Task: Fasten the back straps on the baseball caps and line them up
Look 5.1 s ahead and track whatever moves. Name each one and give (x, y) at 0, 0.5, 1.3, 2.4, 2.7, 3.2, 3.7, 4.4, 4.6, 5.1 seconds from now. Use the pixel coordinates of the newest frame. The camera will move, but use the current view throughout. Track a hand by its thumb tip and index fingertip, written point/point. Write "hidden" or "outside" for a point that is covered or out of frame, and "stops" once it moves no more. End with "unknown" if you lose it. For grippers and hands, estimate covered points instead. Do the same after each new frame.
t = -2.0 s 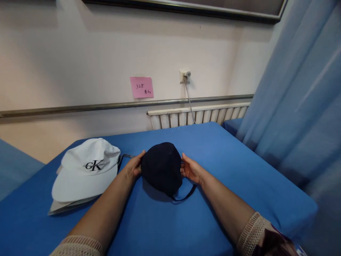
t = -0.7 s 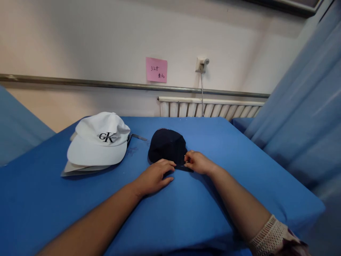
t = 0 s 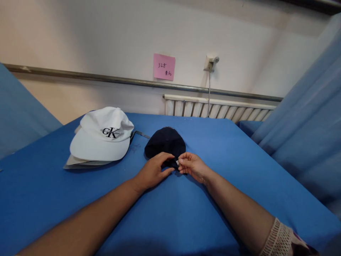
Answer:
left hand: (173, 170)/(176, 159) (169, 163)/(171, 165) (171, 166)/(176, 159) (172, 166)/(171, 169) (172, 167)/(172, 169) (157, 154)/(159, 150) (169, 169)/(172, 170) (144, 144)/(144, 144) (134, 143)/(136, 143) (169, 163)/(165, 165)
right hand: (179, 160)/(180, 160) (174, 174)/(172, 169) (178, 163)/(179, 161) (174, 173)/(174, 169) (175, 175)/(174, 170) (178, 166)/(180, 162) (178, 165)/(180, 161) (180, 159)/(182, 156) (181, 158)/(183, 154) (177, 164)/(178, 160)

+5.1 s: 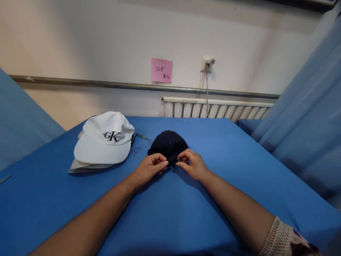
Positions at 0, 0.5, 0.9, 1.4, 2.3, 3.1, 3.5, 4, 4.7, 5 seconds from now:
left hand: (170, 163)/(166, 166) (171, 163)/(169, 166) (171, 165)/(169, 170) (170, 164)/(168, 168) (170, 165)/(168, 169) (172, 166)/(170, 170) (172, 166)/(171, 170) (173, 168)/(170, 171) (173, 168)/(172, 172) (174, 169)/(172, 173)
right hand: (177, 164)/(179, 161) (177, 164)/(179, 161) (177, 166)/(177, 163) (177, 165)/(179, 161) (177, 166)/(179, 162) (177, 167)/(178, 164) (177, 168)/(177, 164) (176, 168)/(177, 165) (176, 170)/(175, 167) (175, 170)/(175, 168)

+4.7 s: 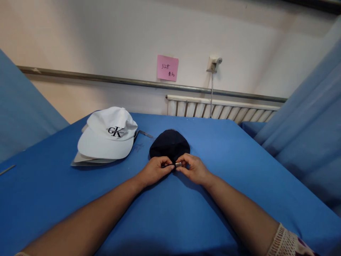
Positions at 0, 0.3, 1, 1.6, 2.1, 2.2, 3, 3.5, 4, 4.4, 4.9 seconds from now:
left hand: (175, 167)/(173, 170) (176, 167)/(174, 172) (174, 165)/(174, 167) (172, 165)/(173, 162) (175, 165)/(176, 161) (172, 162)/(173, 158) (171, 168)/(170, 170) (172, 169)/(170, 171) (173, 167)/(172, 170) (175, 167)/(174, 167) (178, 165)/(176, 168)

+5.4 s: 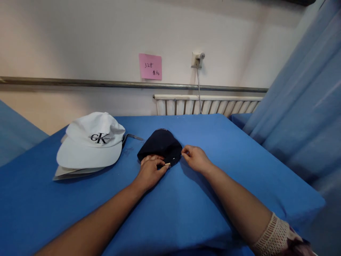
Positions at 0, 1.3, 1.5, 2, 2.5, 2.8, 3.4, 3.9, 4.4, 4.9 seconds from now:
left hand: (169, 165)/(167, 167) (170, 166)/(168, 166) (170, 166)/(168, 167) (170, 165)/(168, 168) (165, 160)/(162, 167) (164, 160)/(161, 167) (167, 160)/(167, 166) stops
right hand: (183, 154)/(182, 155) (177, 165)/(174, 166) (177, 166)/(174, 167) (177, 165)/(175, 166) (174, 163)/(173, 167) (164, 169)/(167, 166) (167, 163)/(170, 166) (170, 158)/(171, 164) (170, 159)/(171, 164) (167, 163)/(170, 166)

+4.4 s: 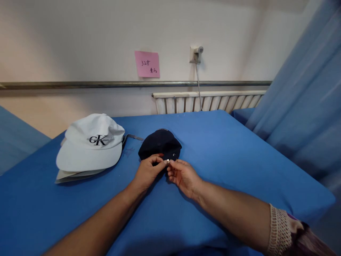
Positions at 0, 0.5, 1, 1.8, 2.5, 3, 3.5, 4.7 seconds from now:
dark navy baseball cap: (160, 144) (161, 144) (161, 144) (159, 145) (153, 143) (153, 148) (155, 148) (157, 152)
left hand: (168, 161)/(165, 167) (168, 161)/(164, 168) (168, 162)/(166, 167) (167, 168)/(169, 161) (157, 159)/(158, 155) (154, 157)/(154, 154) (156, 160)/(157, 157) (167, 169)/(166, 169)
right hand: (170, 159)/(171, 164) (167, 163)/(170, 166) (169, 162)/(173, 165) (169, 162)/(174, 165) (169, 161)/(170, 152) (170, 158)/(167, 159) (169, 163)/(168, 160) (170, 165)/(172, 168)

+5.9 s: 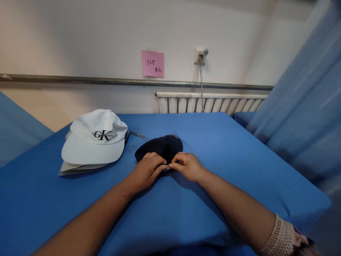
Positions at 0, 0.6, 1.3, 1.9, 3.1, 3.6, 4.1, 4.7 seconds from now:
left hand: (167, 166)/(166, 169) (168, 165)/(166, 167) (161, 165)/(164, 159) (160, 166)/(161, 164) (158, 173)/(161, 168) (158, 170)/(159, 164) (158, 170)/(161, 165) (159, 168)/(164, 168)
right hand: (169, 165)/(172, 168) (169, 164)/(169, 167) (173, 164)/(171, 166) (171, 170)/(166, 170) stops

